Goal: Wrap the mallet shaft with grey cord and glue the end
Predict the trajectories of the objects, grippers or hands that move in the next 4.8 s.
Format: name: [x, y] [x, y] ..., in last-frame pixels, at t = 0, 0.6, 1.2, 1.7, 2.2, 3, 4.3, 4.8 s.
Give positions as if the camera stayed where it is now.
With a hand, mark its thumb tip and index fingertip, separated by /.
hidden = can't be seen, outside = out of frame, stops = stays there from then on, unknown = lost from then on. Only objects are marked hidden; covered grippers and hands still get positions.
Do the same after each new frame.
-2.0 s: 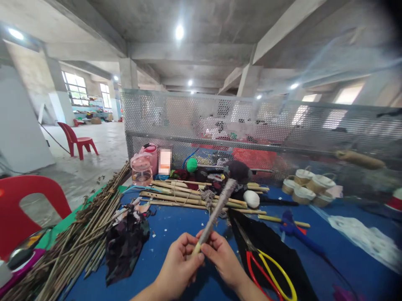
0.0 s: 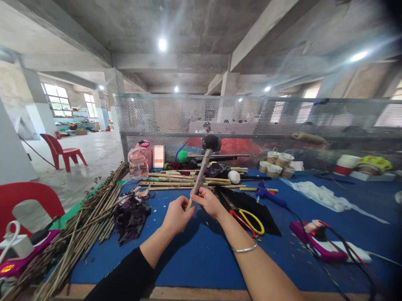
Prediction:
black-headed mallet with cord-wrapped shaft: [202, 172] [197, 177] [207, 172] [207, 173] [209, 173] [207, 173] [212, 175] [210, 176]

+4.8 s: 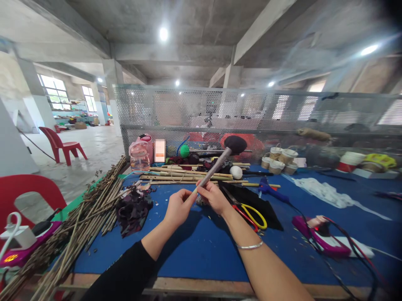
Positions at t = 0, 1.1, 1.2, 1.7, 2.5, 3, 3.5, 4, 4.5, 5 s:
black-headed mallet with cord-wrapped shaft: [214, 170] [216, 169] [214, 168] [216, 171] [214, 172] [210, 171] [211, 171] [209, 171] [207, 171] [204, 171]

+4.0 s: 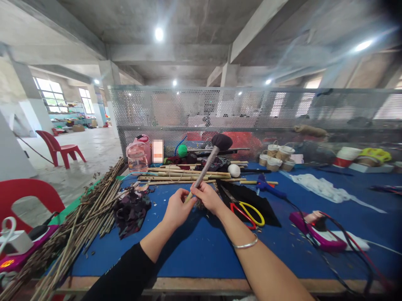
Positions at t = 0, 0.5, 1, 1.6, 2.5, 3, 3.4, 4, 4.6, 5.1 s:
left hand: [195, 195]/[191, 200] [195, 196]/[191, 200] [197, 198]/[193, 201] [196, 198]/[191, 201] [195, 194]/[192, 200] [195, 196]/[193, 201] [189, 191]/[189, 199] [192, 192]/[187, 185] stops

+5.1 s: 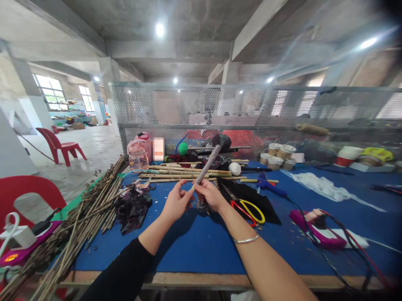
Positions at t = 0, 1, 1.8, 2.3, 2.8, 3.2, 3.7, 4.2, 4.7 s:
black-headed mallet with cord-wrapped shaft: [206, 168] [177, 150] [179, 148] [169, 143] [178, 144] [198, 158] [190, 156] [202, 161] [202, 164]
bundle of grey cord: [203, 207] [203, 207] [203, 207] [208, 187] [224, 197] [205, 217] stops
left hand: [195, 191]/[188, 180] [175, 176]/[177, 178] [177, 177]/[178, 179] [169, 172]/[172, 169] [172, 175]/[173, 171] [179, 185]/[184, 177] [189, 185]/[184, 183] [193, 189]/[192, 191] [192, 187]/[191, 192]
right hand: [194, 184]/[194, 185] [188, 198]/[191, 181] [213, 209]/[215, 214] [242, 187]/[239, 187] [225, 181]/[228, 175] [176, 188]/[177, 182] [186, 184]/[188, 187] [189, 185]/[188, 184] [190, 184]/[189, 184]

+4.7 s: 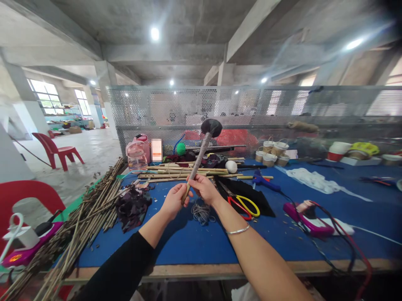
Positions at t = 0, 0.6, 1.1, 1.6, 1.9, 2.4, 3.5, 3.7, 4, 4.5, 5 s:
left hand: [189, 184]/[189, 189] [192, 187]/[189, 189] [193, 189]/[189, 190] [194, 194]/[190, 192] [196, 192]/[196, 196] [196, 199]/[195, 199] [195, 199]/[191, 197] [197, 197]/[195, 198] [195, 195]/[192, 194] [196, 198]/[196, 199] [199, 193]/[196, 194]
right hand: [187, 181]/[187, 181] [187, 182]/[190, 182] [187, 182]/[190, 182] [185, 184]/[188, 185] [187, 184]/[190, 184] [187, 189]/[189, 186] [188, 188]/[188, 184] [189, 188]/[190, 185] [187, 186]/[189, 185] [190, 187]/[189, 185] [186, 185]/[187, 182]

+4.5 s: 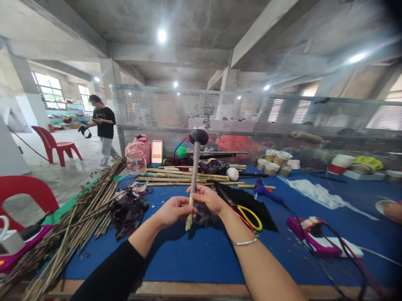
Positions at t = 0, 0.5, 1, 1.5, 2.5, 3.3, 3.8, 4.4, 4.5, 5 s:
black-headed mallet with cord-wrapped shaft: [194, 174] [192, 166] [197, 174] [199, 172] [193, 173] [197, 172] [199, 171] [202, 169] [201, 168] [196, 171]

